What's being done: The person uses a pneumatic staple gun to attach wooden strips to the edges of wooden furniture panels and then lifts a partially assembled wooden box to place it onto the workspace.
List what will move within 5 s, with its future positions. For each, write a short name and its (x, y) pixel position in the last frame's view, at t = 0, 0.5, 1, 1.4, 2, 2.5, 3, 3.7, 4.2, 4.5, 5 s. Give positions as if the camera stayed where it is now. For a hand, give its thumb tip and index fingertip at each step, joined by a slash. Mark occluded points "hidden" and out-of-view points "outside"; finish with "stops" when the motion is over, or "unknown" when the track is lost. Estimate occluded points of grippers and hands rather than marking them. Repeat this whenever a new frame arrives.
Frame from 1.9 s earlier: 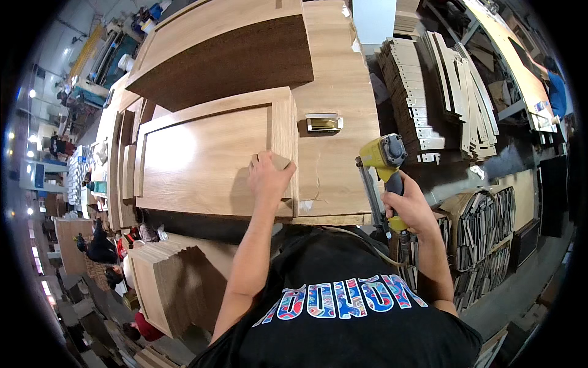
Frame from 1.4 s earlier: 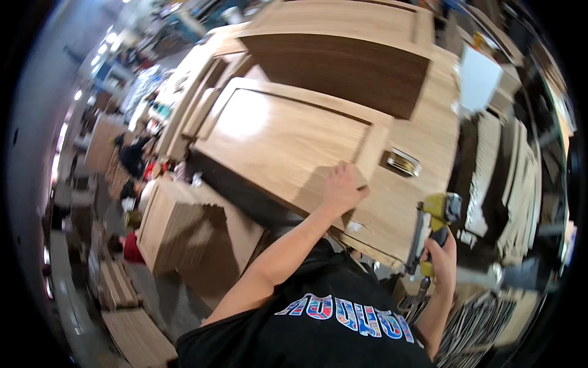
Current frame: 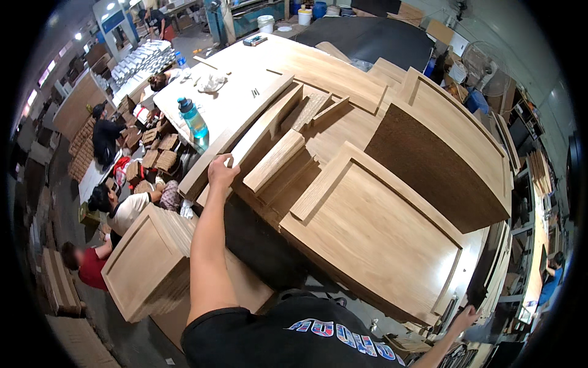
yellow pneumatic staple gun: (475, 293) hidden hidden hidden (444, 306) (444, 306) (444, 306) (445, 305) (445, 331) stops
long wooden strip: (265, 123) (309, 156) (362, 274) (361, 272) (375, 287) (384, 289) (397, 296) (384, 291) (379, 290) (375, 290) (374, 289)
left hand: (236, 166)/(230, 157) (247, 209)/(242, 191) (321, 272)/(338, 260) (324, 263)/(343, 253) (326, 267)/(349, 254) (399, 311)/(419, 296) (402, 312)/(420, 299) (408, 315)/(422, 302) stops
right hand: (471, 306)/(481, 306) (453, 257)/(469, 243) (385, 296)/(397, 278) (378, 296)/(389, 283) (401, 300)/(415, 292) (425, 316)/(423, 316) (427, 317)/(424, 318) (440, 310)/(445, 307) (436, 342)/(435, 334) stops

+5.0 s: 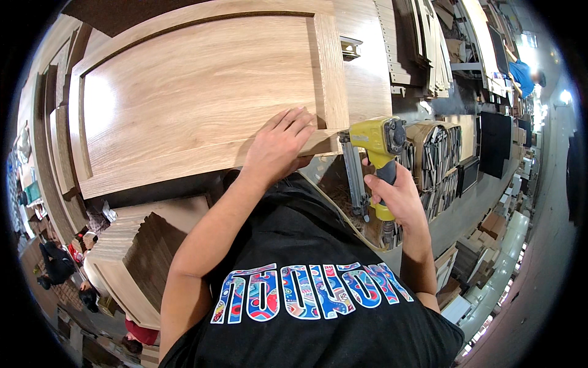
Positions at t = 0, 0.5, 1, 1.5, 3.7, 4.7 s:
yellow pneumatic staple gun: (377, 153) (370, 152) (355, 153) (336, 156) (185, 160) (148, 162)
long wooden strip: (211, 159) (209, 158) (208, 159) (205, 157) (180, 158) (171, 161)
left hand: (306, 158)/(312, 128) (306, 157)/(312, 112) (282, 165)/(298, 119) (191, 175)/(196, 149) (108, 184)/(108, 174) (111, 189)/(104, 175)
right hand: (367, 179)/(364, 166) (360, 183)/(362, 173) (345, 185)/(346, 172) (327, 188)/(331, 180) (183, 195)/(197, 180) (148, 198)/(164, 183)

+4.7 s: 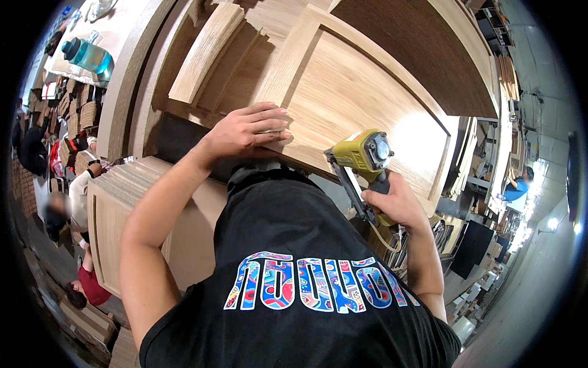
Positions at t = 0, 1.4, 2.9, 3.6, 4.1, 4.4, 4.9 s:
yellow pneumatic staple gun: (366, 166) (336, 144) (342, 145) (342, 144) (339, 144) (335, 145) (389, 151)
left hand: (272, 151)/(292, 136) (251, 142)/(264, 92) (255, 148)/(254, 125) (254, 145)/(250, 132) (270, 142)/(255, 109) (266, 142)/(252, 111) (265, 144)/(265, 117)
right hand: (366, 194)/(367, 188) (337, 174)/(340, 169) (343, 179)/(344, 167) (345, 176)/(350, 170) (339, 179)/(346, 172) (337, 179)/(344, 171) (376, 187)/(389, 155)

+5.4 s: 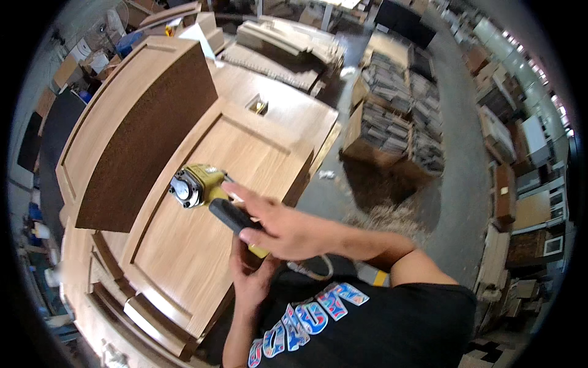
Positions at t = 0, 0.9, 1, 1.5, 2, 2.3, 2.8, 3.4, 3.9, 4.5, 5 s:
yellow pneumatic staple gun: (217, 201) (254, 173) (255, 172) (258, 172) (252, 177) (248, 179) (233, 194) (183, 267) (213, 287) (218, 285) (209, 295)
left hand: (280, 253)/(255, 225) (307, 212)/(273, 203) (308, 211)/(275, 201) (305, 212)/(274, 202) (304, 213)/(273, 203) (301, 215)/(271, 204) (305, 218)/(270, 202) (222, 317)/(188, 314) (218, 322)/(192, 316) stops
right hand: (246, 236)/(229, 185) (299, 154)/(302, 149) (299, 154)/(301, 149) (296, 154)/(295, 149) (295, 155)/(300, 153) (298, 151)/(300, 150) (273, 196)/(250, 183) (200, 287)/(187, 267) (222, 312)/(224, 299) (226, 309)/(227, 295) (218, 317)/(214, 301)

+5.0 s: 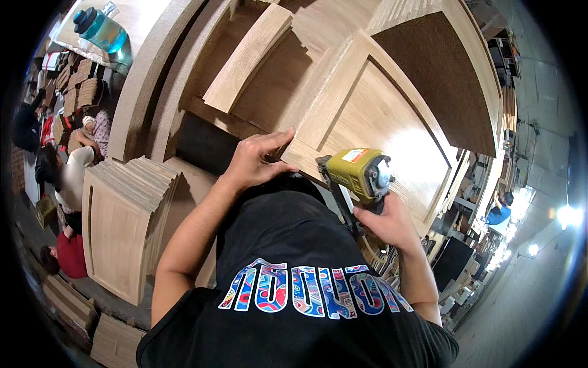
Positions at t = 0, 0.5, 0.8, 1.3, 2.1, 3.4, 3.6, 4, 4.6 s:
yellow pneumatic staple gun: (358, 182) (348, 168) (346, 166) (443, 195) (423, 180) (429, 204) stops
framed wooden panel: (382, 131) (382, 131) (382, 131) (382, 131) (358, 139) (368, 135) (381, 125) (432, 68) (438, 46)
long wooden strip: (349, 184) (349, 184) (349, 184) (349, 184) (336, 186) (347, 182) (351, 185) hidden hidden
left hand: (292, 171)/(292, 132) (294, 170)/(294, 131) (295, 169)/(294, 132) (285, 159)/(280, 129) (259, 134)/(251, 121) (286, 102)/(261, 114) (312, 96)/(297, 87) (423, 16)/(394, 3) outside
right hand: (356, 210)/(358, 193) (349, 201)/(346, 181) (350, 199)/(345, 174) (438, 209)/(442, 201) (424, 187)/(420, 182) (427, 206)/(431, 203) (437, 214)/(444, 210) (485, 174)/(488, 174) (489, 130)/(488, 138)

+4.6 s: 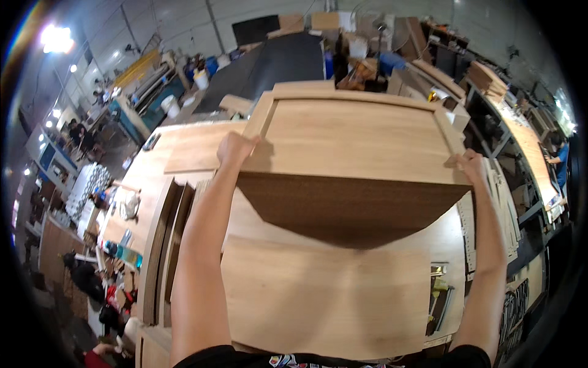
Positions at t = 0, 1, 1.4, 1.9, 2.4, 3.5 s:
framed wooden panel: (358, 138) (368, 153) (368, 145) (348, 141) (349, 130) (348, 136)
left hand: (258, 140)/(241, 150) (272, 197)/(249, 182) (266, 181)/(269, 185) (242, 172)/(226, 174) (254, 172)/(234, 161) (260, 194)/(242, 190)
right hand: (456, 156)/(464, 163) (494, 183)/(489, 183) (494, 182)/(489, 182) (478, 183)/(475, 181) (474, 166)/(476, 168) (461, 170)/(460, 175)

